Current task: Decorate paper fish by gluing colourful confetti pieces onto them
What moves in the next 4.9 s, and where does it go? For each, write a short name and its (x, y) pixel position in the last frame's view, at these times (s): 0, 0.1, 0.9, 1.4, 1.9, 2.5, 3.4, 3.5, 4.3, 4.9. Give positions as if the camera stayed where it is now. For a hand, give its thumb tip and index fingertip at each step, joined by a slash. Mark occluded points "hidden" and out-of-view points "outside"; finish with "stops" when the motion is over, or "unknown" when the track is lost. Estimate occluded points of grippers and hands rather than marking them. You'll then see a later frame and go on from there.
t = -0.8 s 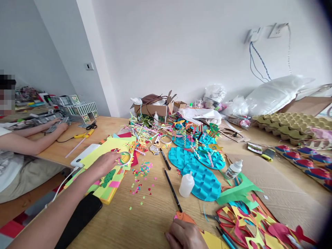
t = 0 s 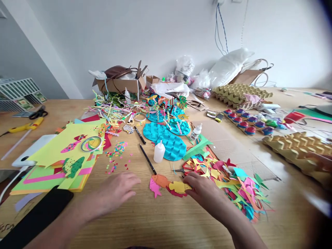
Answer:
yellow paper fish: (179, 187) (179, 187) (180, 178) (152, 183) (139, 193) (138, 189) (140, 188) stops
glue bottle with yellow label: (159, 151) (159, 151) (159, 151) (159, 151) (159, 151) (159, 151) (135, 148) (133, 148) (184, 152) (201, 165)
black pencil: (148, 160) (148, 160) (148, 160) (148, 160) (148, 160) (148, 160) (114, 176) (111, 179) (117, 194) (157, 155)
left hand: (132, 191)/(141, 187) (141, 198)/(152, 195) (149, 186)/(152, 188) (153, 189)/(150, 192) (130, 193)/(133, 195) (127, 190)/(135, 187) (131, 184)/(144, 177) (134, 185)/(145, 181) (102, 177)/(112, 177) (151, 144)/(154, 147)
right hand: (189, 188)/(183, 185) (186, 190)/(180, 184) (184, 182)/(180, 180) (152, 182)/(156, 186) (154, 185)/(152, 189) (168, 161)/(169, 154) (133, 150)/(142, 144) (132, 151)/(140, 145) (187, 157)/(181, 148) (207, 170)/(200, 158)

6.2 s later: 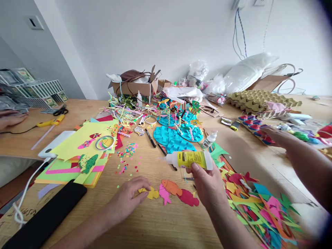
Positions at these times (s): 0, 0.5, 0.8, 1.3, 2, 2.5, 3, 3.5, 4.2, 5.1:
glue bottle with yellow label: (190, 160) (165, 171) (159, 173) (151, 174) (149, 174) (153, 172) (151, 174) stops
left hand: (149, 193)/(153, 194) (140, 213)/(150, 197) (138, 212)/(145, 195) (138, 210)/(145, 195) (139, 210)/(147, 196) stops
right hand: (190, 163)/(190, 157) (164, 174)/(166, 167) (151, 181)/(155, 170) (142, 184)/(150, 172) (143, 187)/(146, 171) (145, 184)/(148, 172) (145, 185)/(149, 176) (144, 183)/(148, 177) (141, 184)/(145, 180) (143, 183)/(148, 179)

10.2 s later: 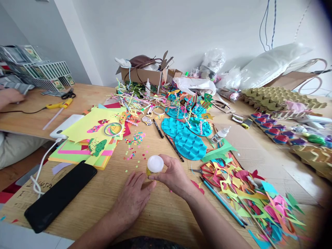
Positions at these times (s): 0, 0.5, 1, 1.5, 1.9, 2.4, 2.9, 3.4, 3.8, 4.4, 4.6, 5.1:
glue bottle with yellow label: (155, 166) (156, 164) (156, 164) (156, 160) (160, 161) (164, 162) (165, 163) (164, 163) (158, 165) (161, 163) (164, 167) (158, 167)
left hand: (148, 190)/(155, 184) (148, 191)/(156, 183) (148, 191)/(156, 183) (148, 191)/(156, 183) (148, 191)/(156, 183) (151, 192)/(158, 182) (153, 194)/(159, 183) (152, 194)/(159, 183) (152, 194)/(159, 184) (153, 195)/(159, 184) (152, 194)/(158, 184) (149, 195)/(155, 184)
right hand: (149, 175)/(154, 170) (150, 172)/(154, 169) (151, 173)/(156, 169) (149, 168)/(154, 163) (155, 169)/(159, 165) (157, 170)/(162, 165) (159, 171)/(162, 167) (157, 171)/(161, 168) (153, 172)/(158, 167) (154, 172)/(160, 167) (157, 176)/(163, 171) (153, 177)/(160, 173)

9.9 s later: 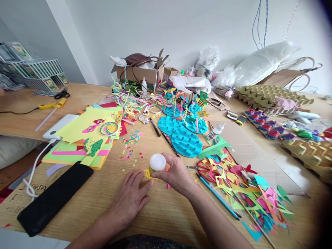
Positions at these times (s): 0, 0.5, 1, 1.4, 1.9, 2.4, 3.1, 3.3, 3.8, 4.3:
glue bottle with yellow label: (157, 164) (156, 160) (151, 161) (150, 163) (153, 160) (152, 159) (160, 159) (160, 159) (157, 159) (151, 160)
right hand: (151, 172)/(156, 167) (150, 168)/(155, 164) (143, 172)/(149, 164) (143, 174)/(149, 168) (147, 167)/(152, 163) (145, 169)/(150, 162) (153, 167)/(158, 162) (154, 168)/(159, 164) (150, 169)/(155, 163) (144, 169)/(149, 163)

